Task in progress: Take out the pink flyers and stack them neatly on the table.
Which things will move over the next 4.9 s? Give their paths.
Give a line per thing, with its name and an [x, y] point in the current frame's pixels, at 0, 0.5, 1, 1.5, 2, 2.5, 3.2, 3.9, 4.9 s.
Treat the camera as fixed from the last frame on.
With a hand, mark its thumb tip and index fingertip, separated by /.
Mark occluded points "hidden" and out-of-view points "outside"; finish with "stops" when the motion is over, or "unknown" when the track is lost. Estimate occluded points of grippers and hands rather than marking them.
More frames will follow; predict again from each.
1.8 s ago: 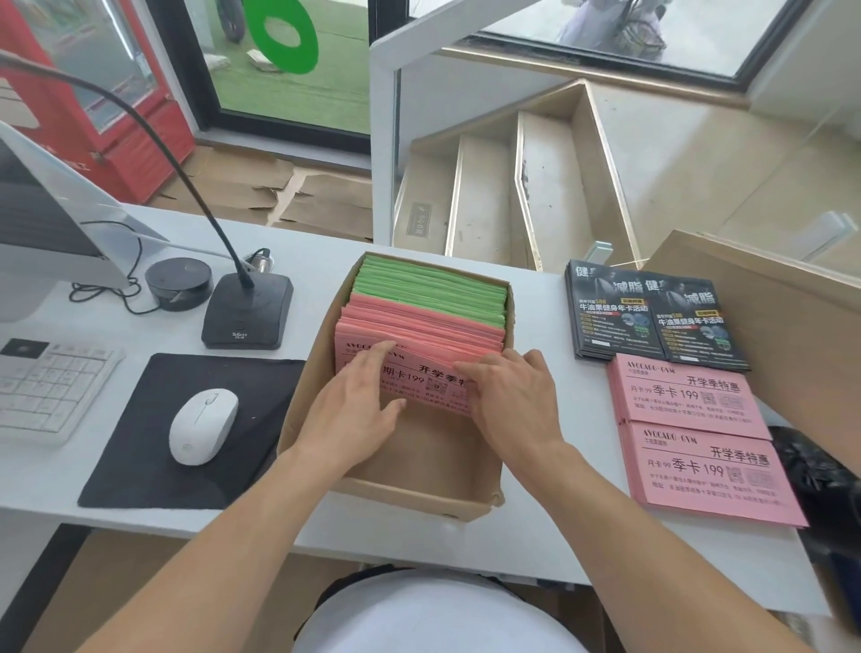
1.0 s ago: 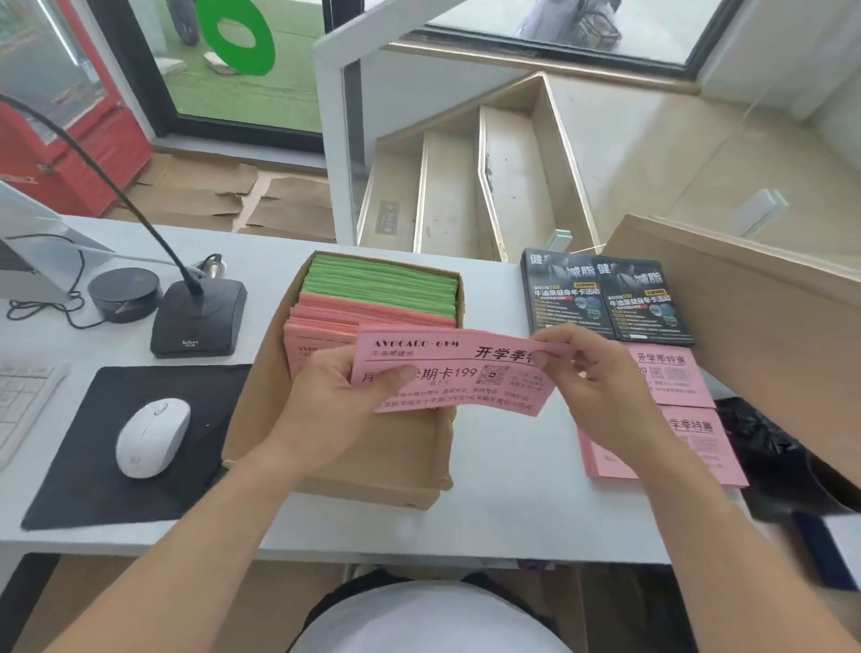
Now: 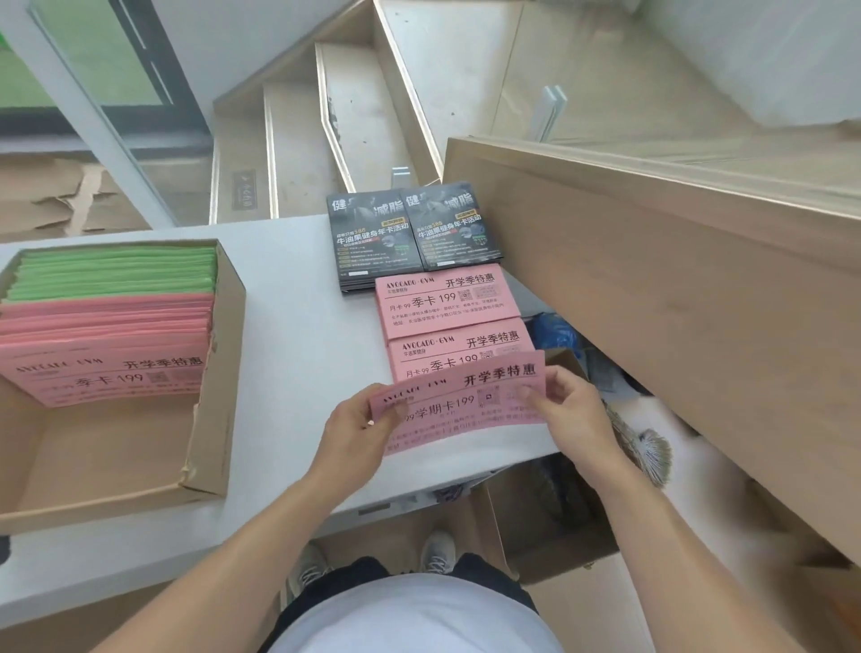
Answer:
bundle of pink flyers: [459, 403] [464, 368] [461, 363] [462, 361] [452, 368] stops
bundle of pink flyers: [108, 372] [108, 372] [108, 372] [108, 372] [108, 372] [108, 372] [108, 372] [180, 370] [367, 366]
left hand: [400, 402]/[414, 400] [430, 398]/[370, 353] [433, 405]/[405, 362] [433, 403]/[404, 360] [405, 385]/[368, 335] [82, 380]/[62, 333] [80, 411]/[32, 340] [84, 409]/[30, 339] [241, 389]/[258, 373]
right hand: [520, 388]/[517, 380] [513, 372]/[527, 345] [514, 381]/[511, 346] [518, 382]/[513, 345] [454, 367]/[452, 327] [199, 375]/[190, 345] [179, 371]/[171, 349] [184, 361]/[161, 360] [391, 365]/[395, 347]

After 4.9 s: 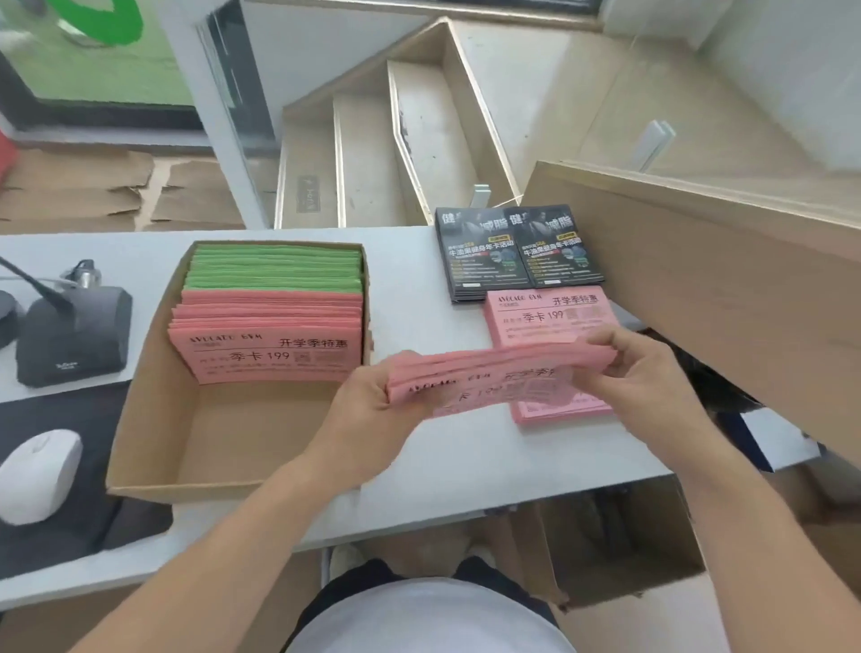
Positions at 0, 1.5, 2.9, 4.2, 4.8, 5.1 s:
bundle of pink flyers: [500, 376] [585, 392] [555, 319] stops
bundle of pink flyers: [266, 353] [266, 353] [266, 353] [266, 353] [282, 355] [284, 359]
left hand: [449, 389]/[459, 375] [530, 407]/[544, 386] [533, 361]/[517, 329] [256, 344]/[258, 331] [244, 364]/[230, 323] [239, 375]/[235, 335]
right hand: [563, 378]/[568, 361] [628, 401]/[631, 378] [602, 344]/[606, 308] [357, 337]/[338, 330] [322, 340]/[321, 341] [337, 346]/[322, 341]

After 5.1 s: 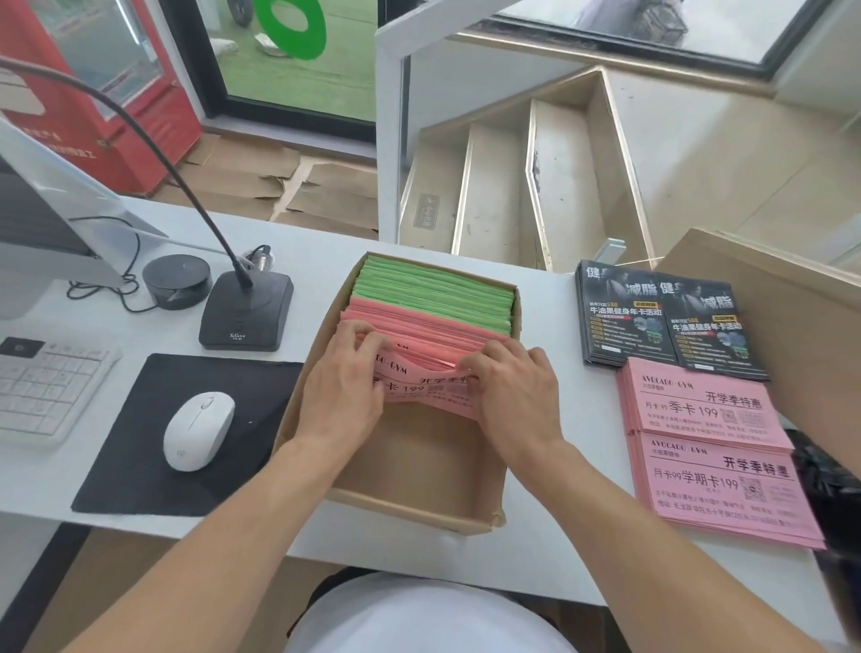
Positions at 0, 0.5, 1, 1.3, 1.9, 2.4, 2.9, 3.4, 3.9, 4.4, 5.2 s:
bundle of pink flyers: [422, 382] [427, 384] [421, 383] [423, 380] [697, 506] [700, 571] [712, 562] [744, 487] [718, 483] [718, 481] [728, 484]
left hand: [378, 387]/[386, 349] [384, 387]/[387, 357] [383, 386]/[384, 356] [381, 374]/[376, 358] [642, 493]/[644, 468] [655, 568]/[648, 517] [643, 537]/[653, 532] [673, 467]/[661, 448] [689, 535]/[649, 467] [681, 522]/[666, 470] [648, 454]/[640, 417]
right hand: [475, 383]/[463, 375] [480, 380]/[460, 369] [478, 394]/[462, 388] [474, 380]/[453, 366] [745, 494]/[745, 465] [754, 599]/[763, 569] [772, 589]/[772, 585] [813, 501]/[819, 482] [762, 536]/[769, 486] [773, 531]/[775, 483] [659, 491]/[658, 471]

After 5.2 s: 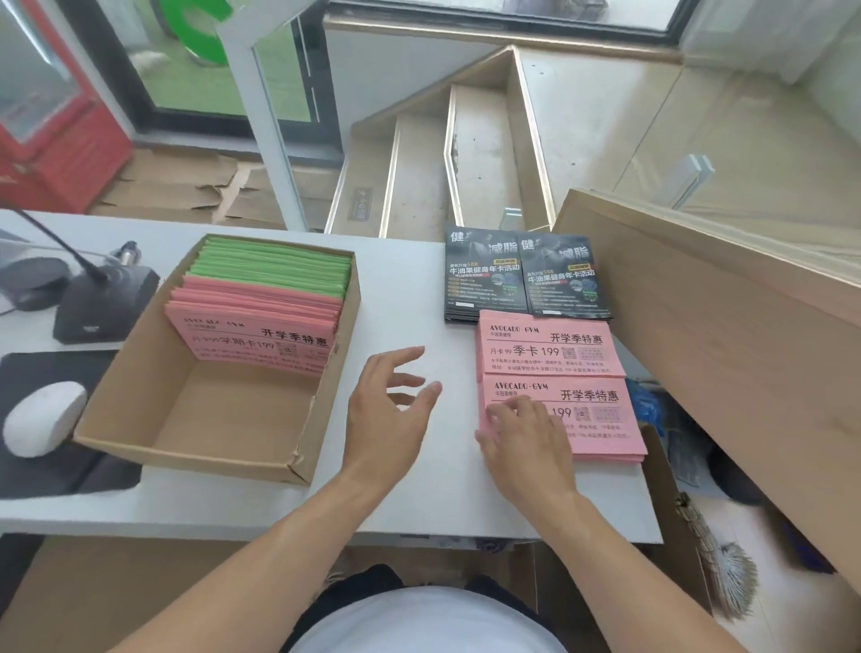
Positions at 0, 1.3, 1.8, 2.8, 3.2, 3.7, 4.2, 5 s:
bundle of pink flyers: [252, 338] [241, 345] [236, 348] [447, 453] [527, 513] [565, 529] [574, 527] [568, 509]
left hand: [435, 383]/[425, 350] [213, 344]/[213, 319] [219, 345]/[212, 325] [405, 466]/[380, 462] [477, 510]/[466, 492] [485, 499]/[478, 486] [509, 548]/[483, 464] [505, 525]/[485, 462]
right hand: [482, 422]/[488, 406] [314, 353]/[293, 344] [305, 350]/[285, 339] [523, 447]/[508, 431] [588, 517]/[583, 498] [613, 522]/[616, 500] [614, 562]/[621, 507] [606, 538]/[598, 503]

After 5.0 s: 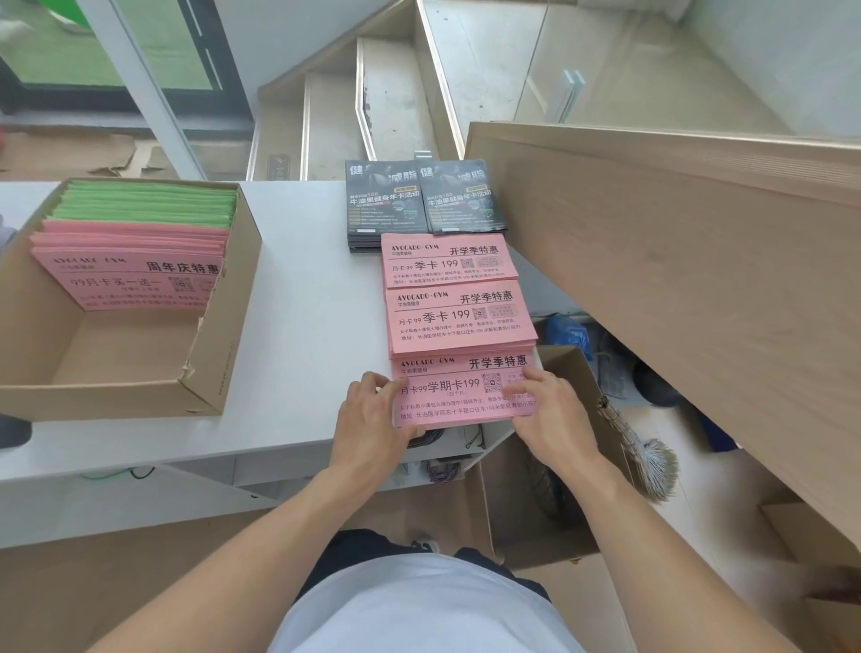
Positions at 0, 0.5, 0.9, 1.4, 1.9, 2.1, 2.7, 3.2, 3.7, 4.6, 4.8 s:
bundle of pink flyers: [465, 386] [456, 390] [448, 386] [441, 380] [439, 371] [385, 352] stops
bundle of pink flyers: [129, 279] [129, 279] [129, 279] [129, 279] [129, 279] [129, 279] [129, 279] [121, 274] [87, 242] [316, 370] [297, 391]
left hand: [420, 421]/[398, 369] [420, 430]/[395, 367] [403, 418]/[377, 367] [355, 401]/[347, 372] [360, 386]/[352, 359] [350, 362]/[345, 341] [71, 285]/[42, 251] [103, 284]/[23, 235] [65, 258]/outside [272, 395]/[280, 375] [264, 418]/[261, 394]
right hand: [511, 416]/[503, 389] [487, 421]/[489, 381] [433, 379]/[428, 361] [438, 349]/[433, 361] [436, 345]/[426, 351] [389, 320]/[390, 317] [184, 259]/[171, 253] [200, 276]/[176, 262] [162, 240]/[134, 217] [376, 361]/[358, 346] [350, 378]/[345, 357]

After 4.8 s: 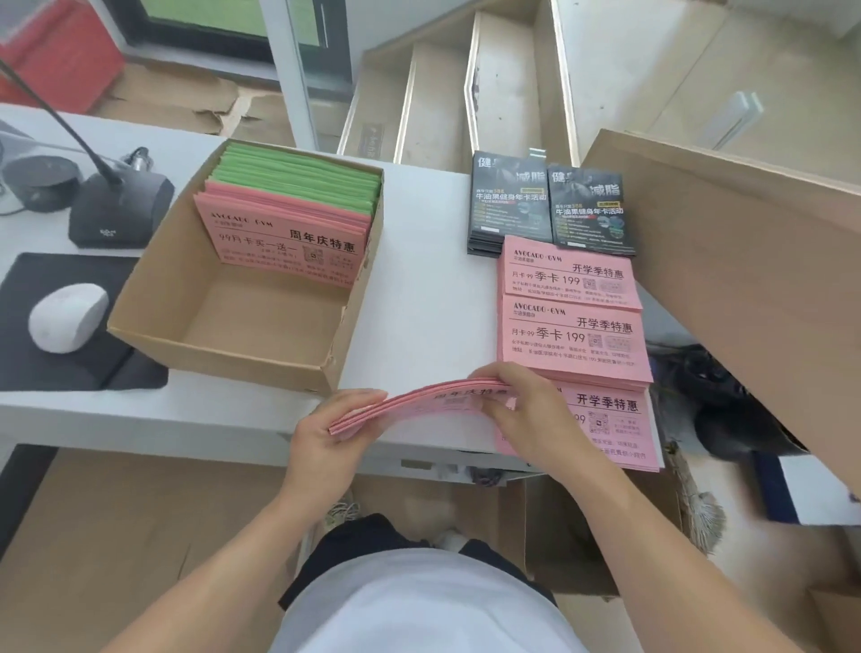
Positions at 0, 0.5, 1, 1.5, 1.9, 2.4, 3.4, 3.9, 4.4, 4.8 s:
bundle of pink flyers: [421, 400] [417, 403] [533, 426] [572, 428] [576, 422] stops
left hand: [388, 421]/[387, 396] [375, 421]/[369, 407] [461, 400]/[459, 377] [533, 448]/[467, 375] [526, 449]/[506, 394] [531, 446]/[507, 401] [541, 447]/[508, 364] [506, 391]/[487, 349] [279, 292]/[268, 261] [263, 261]/[240, 220]
right hand: [473, 397]/[470, 374] [474, 396]/[470, 387] [589, 412]/[592, 399] [615, 443]/[646, 411] [612, 463]/[630, 420] [614, 465]/[632, 417] [615, 461]/[634, 406] [549, 385]/[557, 347] [340, 274]/[334, 245] [324, 253]/[326, 218]

